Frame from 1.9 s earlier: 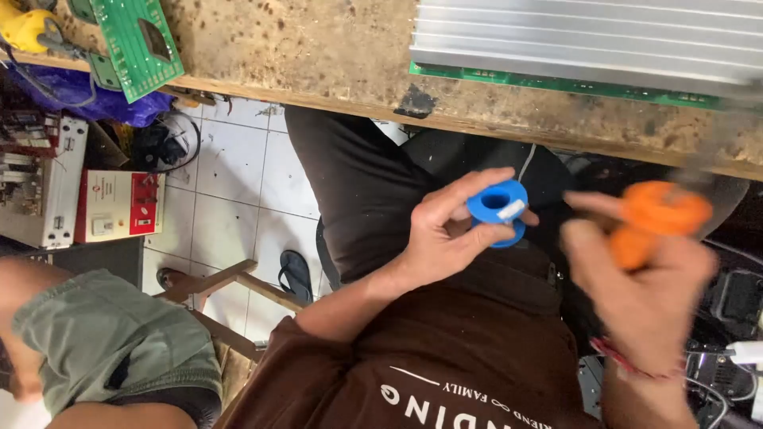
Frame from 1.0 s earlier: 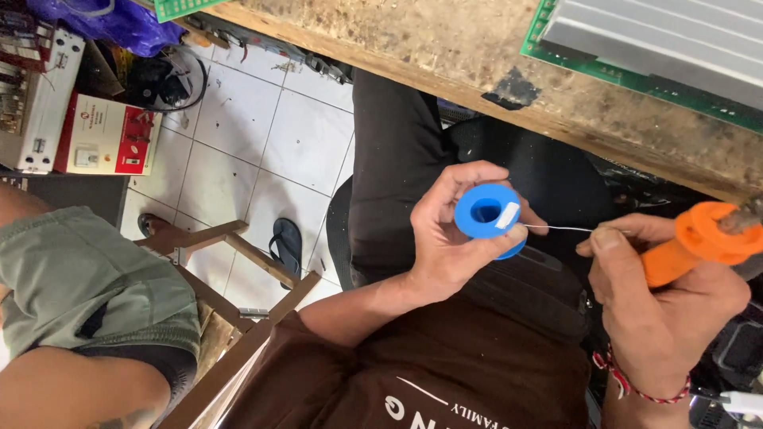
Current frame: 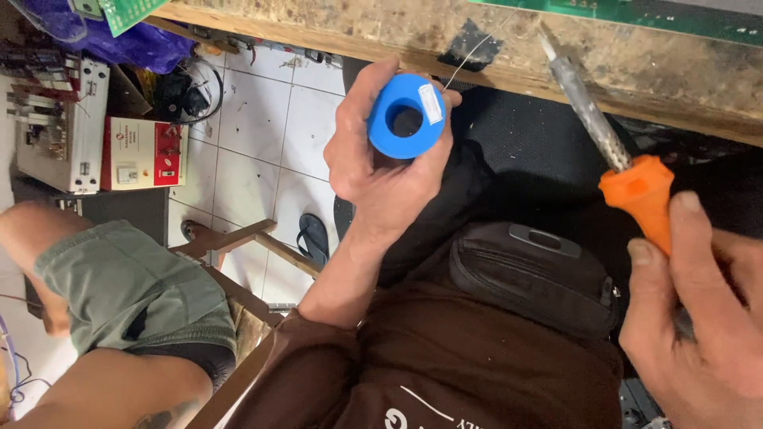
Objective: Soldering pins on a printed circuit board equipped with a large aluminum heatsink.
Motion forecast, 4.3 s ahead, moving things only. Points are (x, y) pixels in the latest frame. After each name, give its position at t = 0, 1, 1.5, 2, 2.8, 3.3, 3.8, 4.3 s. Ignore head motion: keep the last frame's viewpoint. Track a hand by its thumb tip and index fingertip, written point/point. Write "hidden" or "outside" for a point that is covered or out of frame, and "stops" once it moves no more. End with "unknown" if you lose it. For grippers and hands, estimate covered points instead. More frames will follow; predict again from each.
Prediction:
blue spool of solder wire: (407, 117) (429, 106) (437, 104) (439, 104) (445, 107) (445, 105) (450, 98) (451, 98)
orange-handled soldering iron: (637, 182) (654, 140) (660, 134) (658, 136) (657, 138) (662, 138) (668, 139) (659, 141)
left hand: (445, 99)/(392, 71) (461, 83)/(413, 53) (457, 86)/(424, 54) (458, 85)/(424, 48) (465, 87)/(428, 52) (464, 81)/(430, 49) (466, 77)/(437, 45) (469, 76)/(436, 42)
right hand: (648, 236)/(679, 198) (675, 207)/(709, 149) (689, 193)/(714, 147) (692, 198)/(713, 149) (693, 199)/(703, 151) (726, 200)/(697, 163) (713, 196)/(704, 175) (714, 195)/(700, 174)

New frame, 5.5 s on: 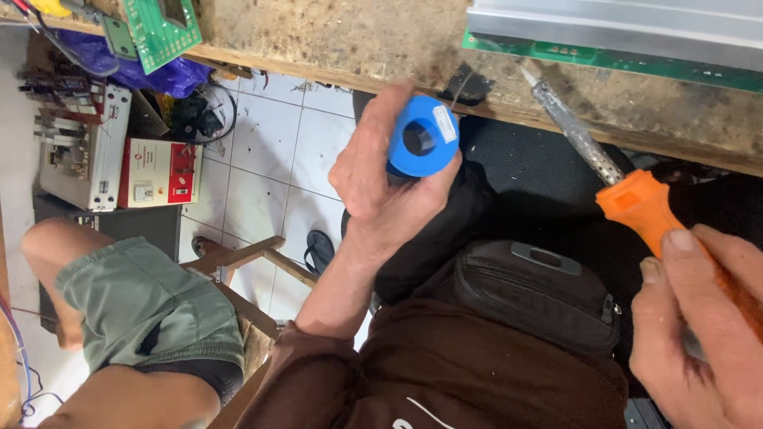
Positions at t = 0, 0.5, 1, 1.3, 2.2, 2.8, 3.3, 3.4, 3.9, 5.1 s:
blue spool of solder wire: (422, 136) (501, 155) (542, 146) (548, 142) (548, 141) (553, 140) (555, 135) (551, 139) (559, 136) (559, 129)
orange-handled soldering iron: (632, 195) (685, 212) (740, 230) (730, 226) (717, 228) (716, 228) (720, 234) (729, 242) (717, 228) (715, 237)
left hand: (446, 120)/(403, 94) (531, 150)/(501, 116) (567, 135)/(542, 99) (576, 129)/(550, 94) (573, 127)/(549, 93) (578, 125)/(556, 90) (580, 118)/(559, 85) (573, 123)/(554, 89) (582, 118)/(562, 84) (582, 115)/(565, 79)

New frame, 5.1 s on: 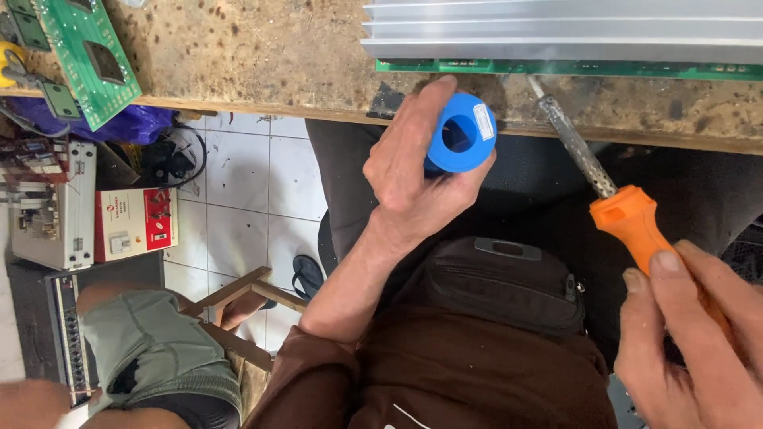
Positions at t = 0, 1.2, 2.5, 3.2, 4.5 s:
orange-handled soldering iron: (622, 209) (641, 215) (613, 203) (645, 228) (625, 197)
right hand: (640, 270)/(658, 258) (655, 280)/(678, 271) (624, 255)/(637, 263) (654, 296)/(677, 284) (646, 255)/(660, 255)

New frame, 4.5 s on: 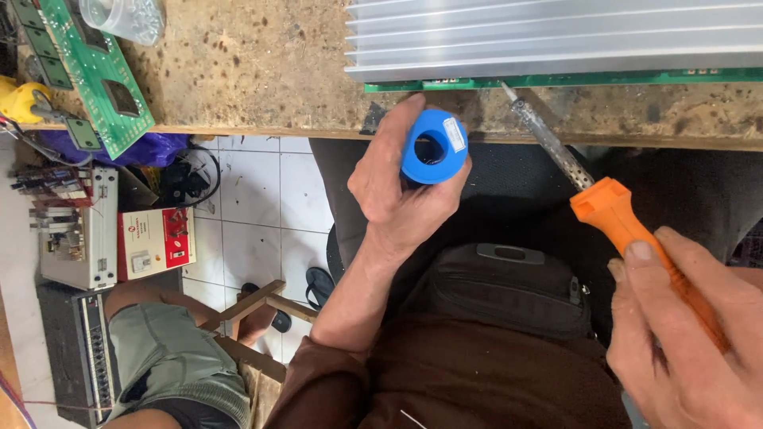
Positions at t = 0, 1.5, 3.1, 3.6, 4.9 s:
blue spool of solder wire: (433, 147) (530, 259) (466, 204) (461, 197) (482, 196)
orange-handled soldering iron: (600, 200) (679, 258) (719, 246) (684, 213) (686, 207)
left hand: (454, 130)/(415, 108) (570, 293)/(556, 222) (513, 184)/(510, 177) (502, 170)/(500, 165) (523, 165)/(520, 164)
right hand: (624, 255)/(634, 254) (588, 262)/(599, 256) (735, 301)/outside (704, 262)/(730, 212) (706, 253)/(732, 219)

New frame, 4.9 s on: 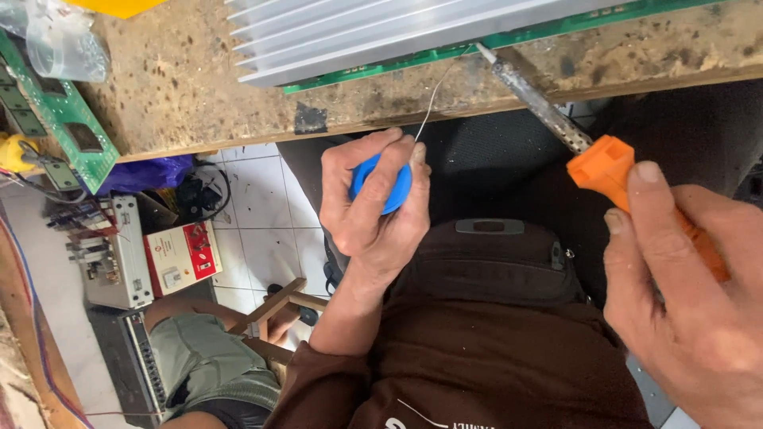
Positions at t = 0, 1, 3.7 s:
blue spool of solder wire: (381, 184) (383, 183) (359, 184)
left hand: (418, 146)/(411, 145) (420, 146)/(412, 145) (391, 147)/(382, 151)

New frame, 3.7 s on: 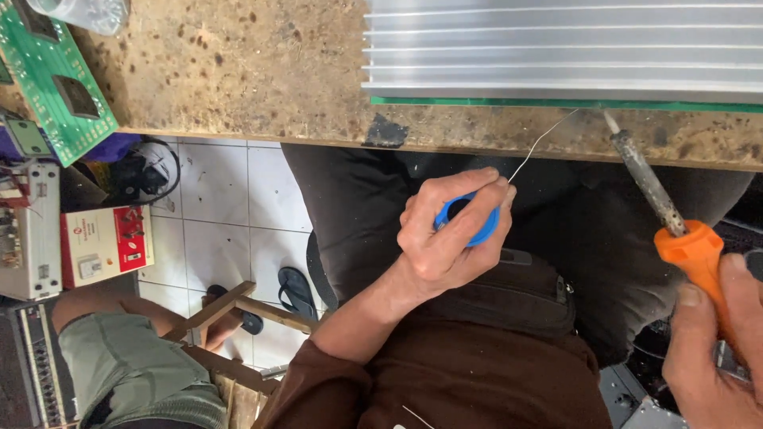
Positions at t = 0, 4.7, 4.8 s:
blue spool of solder wire: (466, 218) (459, 205) (457, 205)
left hand: (507, 187)/(508, 191) (497, 174)/(494, 179) (495, 176)/(495, 180)

